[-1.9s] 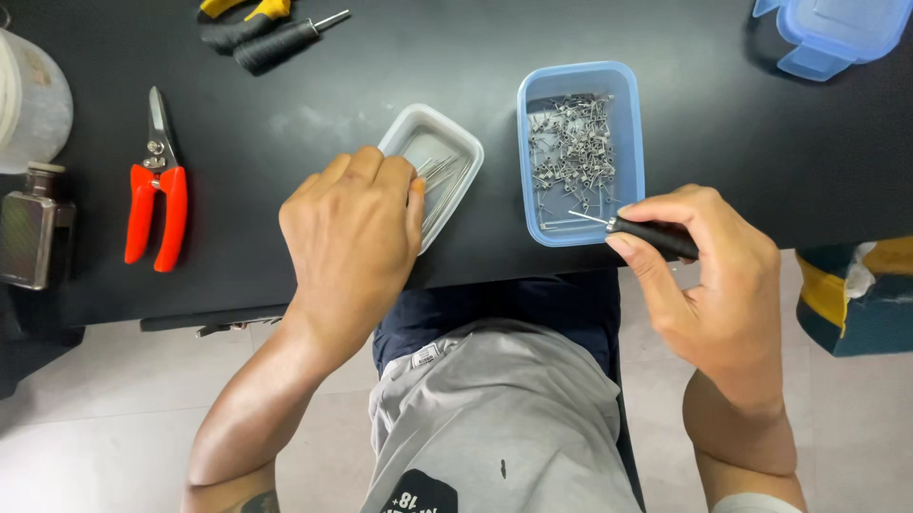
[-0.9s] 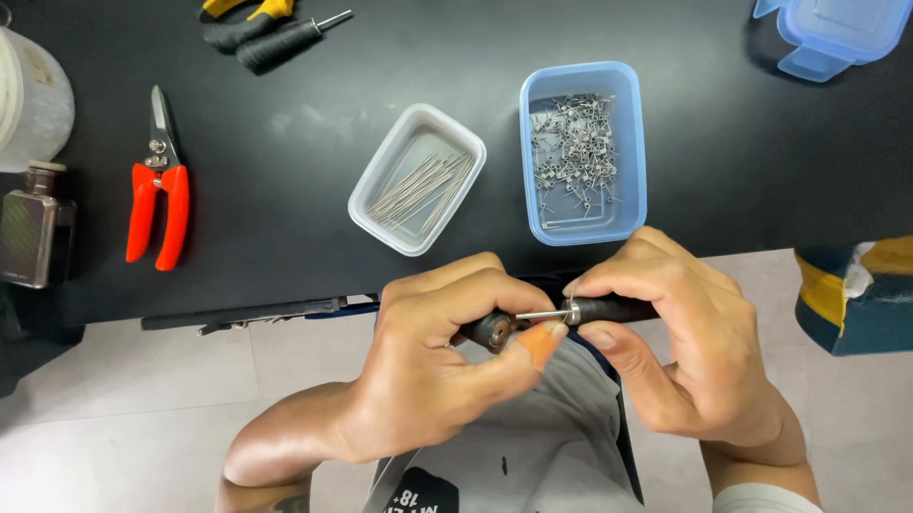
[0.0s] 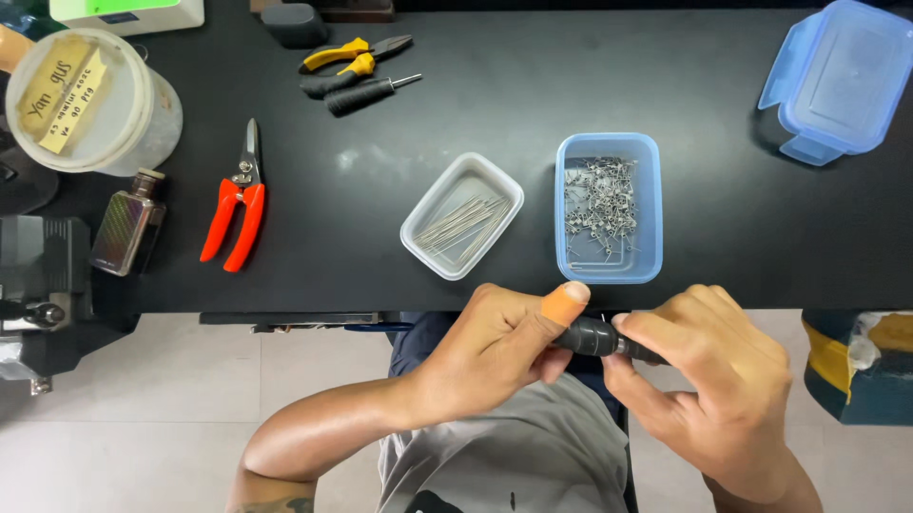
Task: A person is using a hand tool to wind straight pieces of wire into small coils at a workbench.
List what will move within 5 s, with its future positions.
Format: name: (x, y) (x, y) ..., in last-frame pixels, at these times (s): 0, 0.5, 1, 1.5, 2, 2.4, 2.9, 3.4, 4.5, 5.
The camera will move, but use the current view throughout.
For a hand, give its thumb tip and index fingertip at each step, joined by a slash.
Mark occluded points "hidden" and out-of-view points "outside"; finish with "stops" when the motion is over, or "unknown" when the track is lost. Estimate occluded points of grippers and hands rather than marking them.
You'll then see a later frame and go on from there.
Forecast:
black-handled mandrel tool with steel pin: (645, 351) (657, 344) (648, 339) (642, 337) (647, 357) (660, 361) (678, 319) (659, 280) (646, 347) (648, 364)
black taped cylindrical winding tool: (582, 336) (589, 348) (576, 345) (582, 337) (585, 352) (586, 348) (547, 299) hidden (578, 317) (591, 351)
thin steel wire piece: (605, 319) (623, 336) (601, 369) (618, 334) (624, 355) (618, 366) (610, 301) hidden hidden hidden
thin steel wire piece: hidden hidden hidden hidden hidden hidden hidden hidden (604, 317) (613, 398)
left hand: (577, 289)/(538, 382) (575, 340)/(609, 356) (583, 364)/(587, 325) (586, 357)/(598, 324) (594, 367)/(615, 338) (602, 379)/(613, 333) (568, 326)/(573, 303) (469, 220)/(455, 244) (595, 331)/(614, 276) (541, 326)/(608, 374)
right hand: (612, 333)/(628, 322) (637, 362)/(607, 284) (632, 351)/(606, 292) (633, 346)/(604, 289) (648, 364)/(605, 330) (639, 373)/(650, 343) (641, 348)/(647, 313) (634, 282)/(648, 265) (592, 353)/(633, 322) (630, 378)/(593, 327)

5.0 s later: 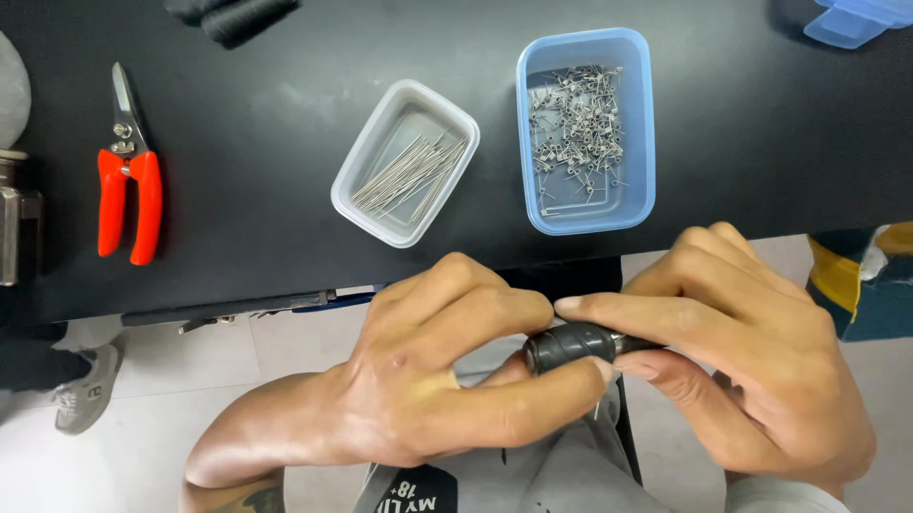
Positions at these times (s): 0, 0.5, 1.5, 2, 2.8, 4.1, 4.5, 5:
black-handled mandrel tool with steel pin: (642, 343) (647, 355) (668, 344) (666, 348) (664, 228) (642, 345) (663, 359) (655, 371)
black taped cylindrical winding tool: (568, 346) (589, 373) (575, 358) (570, 356) hidden (571, 331) (594, 346) (595, 375)
thin steel wire piece: (599, 399) hidden hidden (619, 354) hidden hidden hidden hidden
thin steel wire piece: hidden hidden hidden hidden hidden (584, 299) (633, 279) (614, 290)
left hand: (500, 318)/(592, 375) (547, 346)/(613, 353) (570, 364)/(620, 339) (588, 370)/(615, 334) (413, 165)/(396, 202) (547, 291)/(516, 367) (587, 362)/(568, 358) (587, 357)/(624, 361)
right hand: (620, 366)/(571, 297) (651, 365)/(594, 307) (647, 369)/(602, 311) (643, 370)/(646, 314) (631, 227)/(650, 207) (602, 319)/(626, 314) (630, 349)/(656, 344) (653, 389)/(604, 321)

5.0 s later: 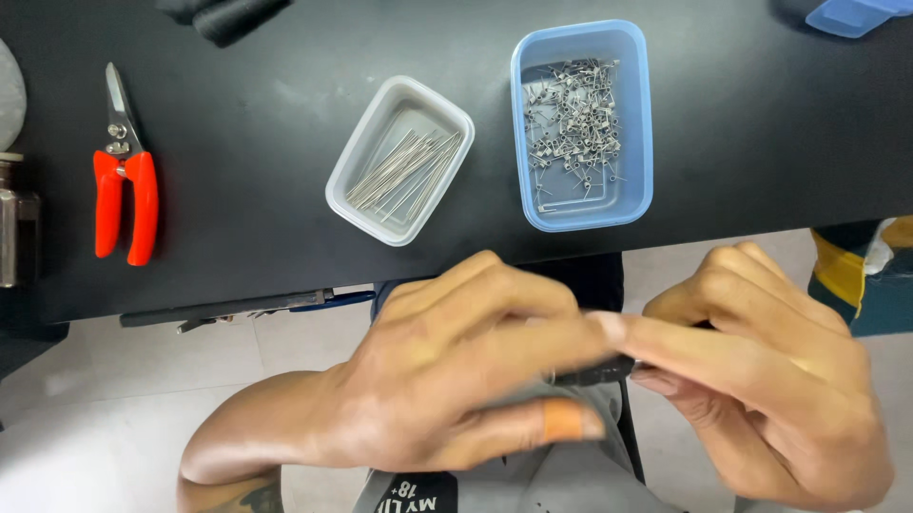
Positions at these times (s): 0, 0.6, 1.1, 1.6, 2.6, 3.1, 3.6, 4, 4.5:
black-handled mandrel tool with steel pin: (653, 366) (670, 338) (669, 350) (677, 353) (670, 350) (664, 326) (676, 216) (602, 240) (620, 299)
black taped cylindrical winding tool: (591, 370) (571, 352) (567, 349) (573, 348) (578, 341) (528, 318) (481, 298) (446, 284) (496, 308)
thin steel wire piece: (611, 284) (586, 299) (601, 306) (607, 322) (619, 351) (609, 320) (589, 190) hidden hidden
thin steel wire piece: hidden hidden hidden hidden hidden hidden hidden (540, 249) (569, 301)
left hand: (583, 352)/(621, 357) (560, 368)/(559, 363) (564, 365)/(553, 365) (574, 395)/(615, 375) (563, 355)/(593, 344) (532, 344)/(538, 298) (398, 162)/(377, 191) (513, 258)/(512, 266) (546, 320)/(541, 314)
right hand: (651, 384)/(601, 316) (650, 370)/(588, 347) (653, 372)/(597, 346) (656, 350)/(605, 319) (653, 370)/(645, 316) (630, 343)/(646, 295) (638, 216)/(657, 195) (567, 246)/(601, 205) (559, 311)/(610, 270)

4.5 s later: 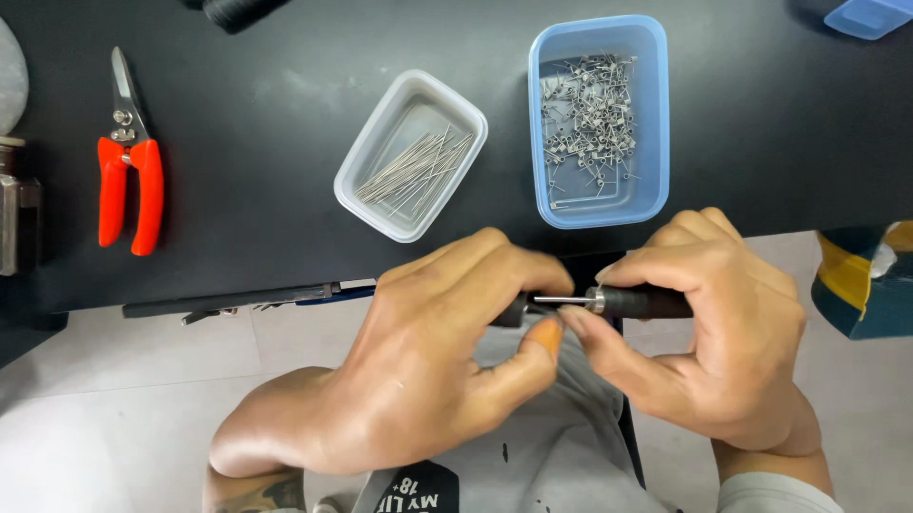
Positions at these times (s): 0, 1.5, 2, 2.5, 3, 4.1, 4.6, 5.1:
black-handled mandrel tool with steel pin: (633, 302) (679, 332) (666, 352) (681, 353) (682, 361) (674, 216) (623, 280) (652, 307)
black taped cylindrical winding tool: (509, 309) (589, 351) (582, 343) (590, 348) (590, 353) hidden (489, 296) (567, 293)
thin steel wire piece: (582, 304) (595, 299) (629, 306) (639, 368) (638, 355) hidden hidden hidden
left hand: (560, 322)/(556, 316) (575, 352)/(557, 363) (586, 370)/(566, 351) (592, 381)/(580, 346) (613, 410)/(611, 355) (402, 150)/(402, 183) (565, 293)/(556, 291) (588, 319)/(615, 225)
right hand: (571, 313)/(624, 273) (675, 355)/(600, 342) (662, 363)/(633, 348) (675, 364)/(655, 332) (674, 373)/(653, 342) (635, 214)/(657, 193) (605, 285)/(613, 252) (587, 299)/(636, 276)

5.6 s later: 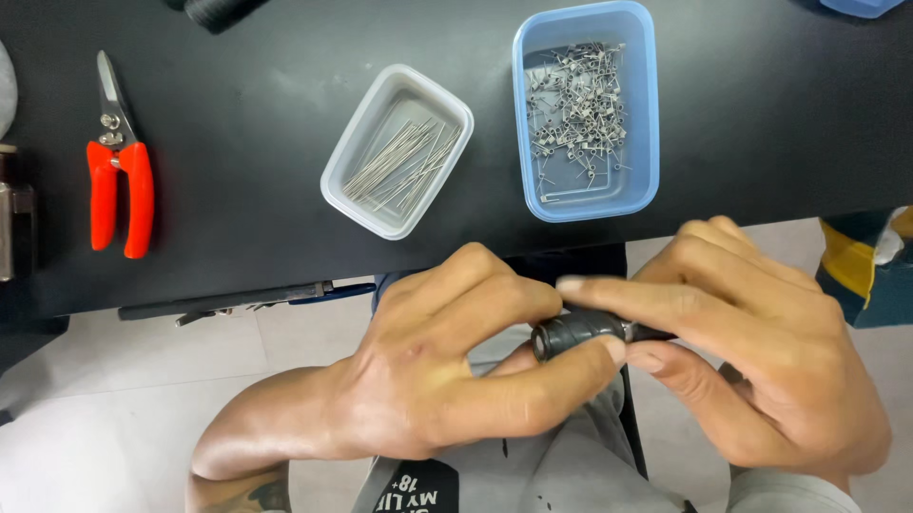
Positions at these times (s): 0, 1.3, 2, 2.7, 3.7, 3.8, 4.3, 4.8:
black-handled mandrel tool with steel pin: (651, 333) (662, 359) (666, 353) (679, 220) (597, 273) (604, 284) (628, 316) (645, 325)
black taped cylindrical winding tool: (576, 335) (569, 354) (564, 357) hidden (460, 292) (468, 309) (541, 317) (560, 324)
thin steel wire piece: hidden (624, 372) (614, 352) hidden hidden hidden hidden hidden
thin steel wire piece: hidden hidden hidden hidden (549, 279) (557, 290) (569, 288) (595, 390)
left hand: (573, 330)/(611, 346) (578, 396)/(562, 340) (575, 382)/(604, 331) (415, 173)/(381, 165) (531, 287)/(524, 287) (541, 300)/(529, 301) (553, 350)/(607, 256) (540, 328)/(582, 323)
right hand: (632, 346)/(585, 246) (649, 361)/(621, 346) (651, 374)/(660, 316) (648, 216)/(672, 194) (568, 289)/(582, 246) (583, 293)/(590, 252) (574, 307)/(617, 281) (619, 348)/(593, 223)

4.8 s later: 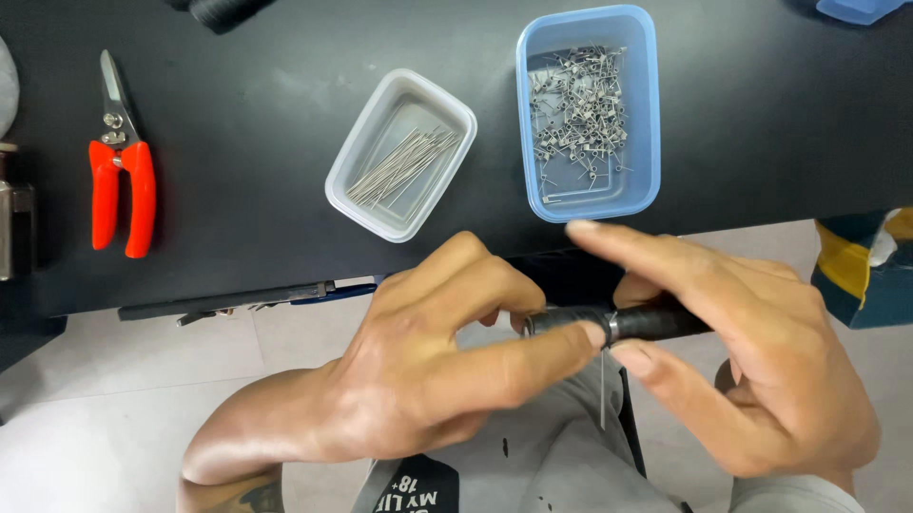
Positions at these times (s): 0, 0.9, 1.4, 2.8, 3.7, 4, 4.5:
black-handled mandrel tool with steel pin: (651, 323) (665, 335) (668, 341) (682, 218) (618, 300) (654, 319) (647, 350)
black taped cylindrical winding tool: (568, 322) (577, 339) (580, 352) hidden (516, 306) (573, 317) (572, 338)
thin steel wire piece: (602, 388) (632, 398) (626, 348) (591, 188) hidden hidden hidden
thin steel wire piece: hidden hidden hidden hidden (571, 299) (605, 272) (607, 392)
left hand: (548, 326)/(590, 321) (586, 389)/(571, 322) (590, 400)/(591, 319) (397, 161)/(378, 190) (536, 310)/(554, 271) (567, 302)/(578, 237) (511, 316)/(600, 371)
right hand: (625, 346)/(598, 222) (644, 361)/(634, 321) (659, 365)/(629, 290) (642, 215)/(664, 193) (555, 309)/(602, 271) (593, 298)/(634, 286) (644, 369)/(585, 305)

